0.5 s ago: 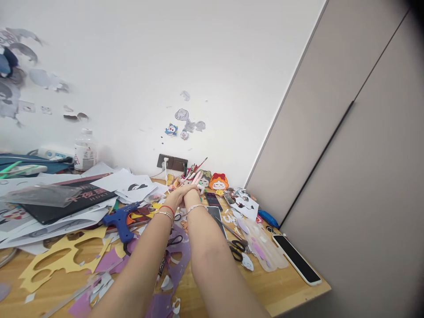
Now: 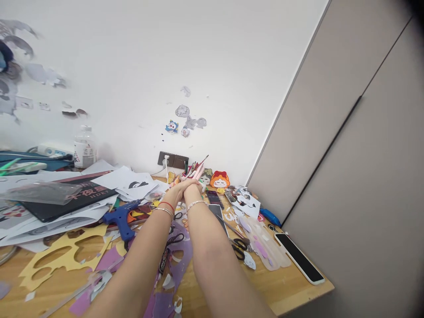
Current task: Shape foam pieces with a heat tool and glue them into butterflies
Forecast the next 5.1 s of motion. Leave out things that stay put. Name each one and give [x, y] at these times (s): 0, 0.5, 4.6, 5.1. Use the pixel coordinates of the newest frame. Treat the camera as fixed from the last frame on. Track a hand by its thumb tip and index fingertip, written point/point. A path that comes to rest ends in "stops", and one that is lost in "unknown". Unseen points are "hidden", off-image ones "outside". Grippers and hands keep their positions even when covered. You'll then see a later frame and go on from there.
purple foam wing piece: hidden hidden [194, 186] [201, 195]

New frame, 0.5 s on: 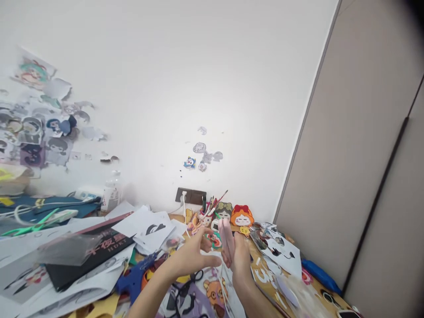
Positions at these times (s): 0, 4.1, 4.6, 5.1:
pink hair straightener: hidden [247, 234] [247, 236] [241, 226]
purple foam wing piece: hidden [217, 243] [227, 257] outside

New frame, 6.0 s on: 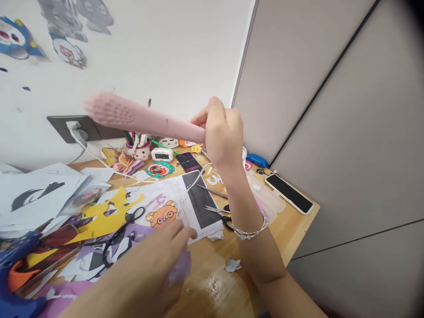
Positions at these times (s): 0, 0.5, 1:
pink hair straightener: [166, 126] [171, 138] [142, 169]
right hand: [212, 96]/[188, 130] [203, 104]/[184, 133] [170, 107]/[165, 149]

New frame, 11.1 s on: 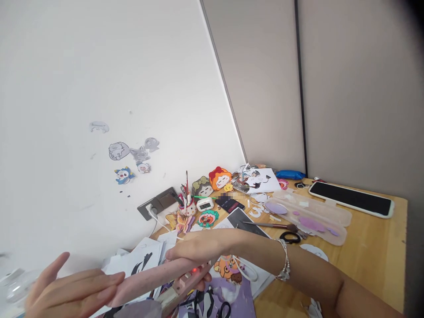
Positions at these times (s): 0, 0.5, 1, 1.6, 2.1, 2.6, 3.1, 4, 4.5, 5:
pink hair straightener: [162, 278] [169, 293] [174, 239] [177, 231] [190, 235] [184, 243] [187, 231] [171, 236] [135, 272] [155, 252]
purple foam wing piece: [140, 310] hidden hidden hidden [180, 227] [175, 235] [178, 233] [157, 240] [110, 274] [134, 252]
right hand: [174, 264]/[185, 288] [166, 276]/[189, 303] [185, 205]/[198, 230] [189, 197]/[198, 224] [196, 193]/[207, 225] [190, 198]/[204, 230] [195, 190]/[205, 221] [175, 223]/[201, 249] [151, 284]/[173, 296] [170, 264]/[172, 265]

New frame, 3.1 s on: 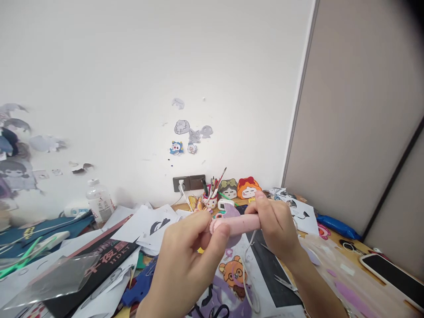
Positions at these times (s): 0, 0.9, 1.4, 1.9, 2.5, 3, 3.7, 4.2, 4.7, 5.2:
pink hair straightener: [240, 224] [220, 220] [190, 231] [202, 224] [226, 193] [208, 203] [208, 205] [204, 205] [212, 214] [220, 214]
purple foam wing piece: [231, 221] [209, 217] [176, 221] [188, 215] [222, 171] [205, 184] [197, 189] [194, 191] [199, 190] [212, 183]
right hand: [255, 192]/[249, 224] [229, 211]/[239, 246] [204, 249]/[206, 269] [210, 242]/[207, 243] [226, 206]/[216, 203] [212, 214]/[198, 215] [216, 218]/[201, 225] [210, 210]/[201, 227] [213, 210]/[210, 227] [224, 209]/[213, 216]

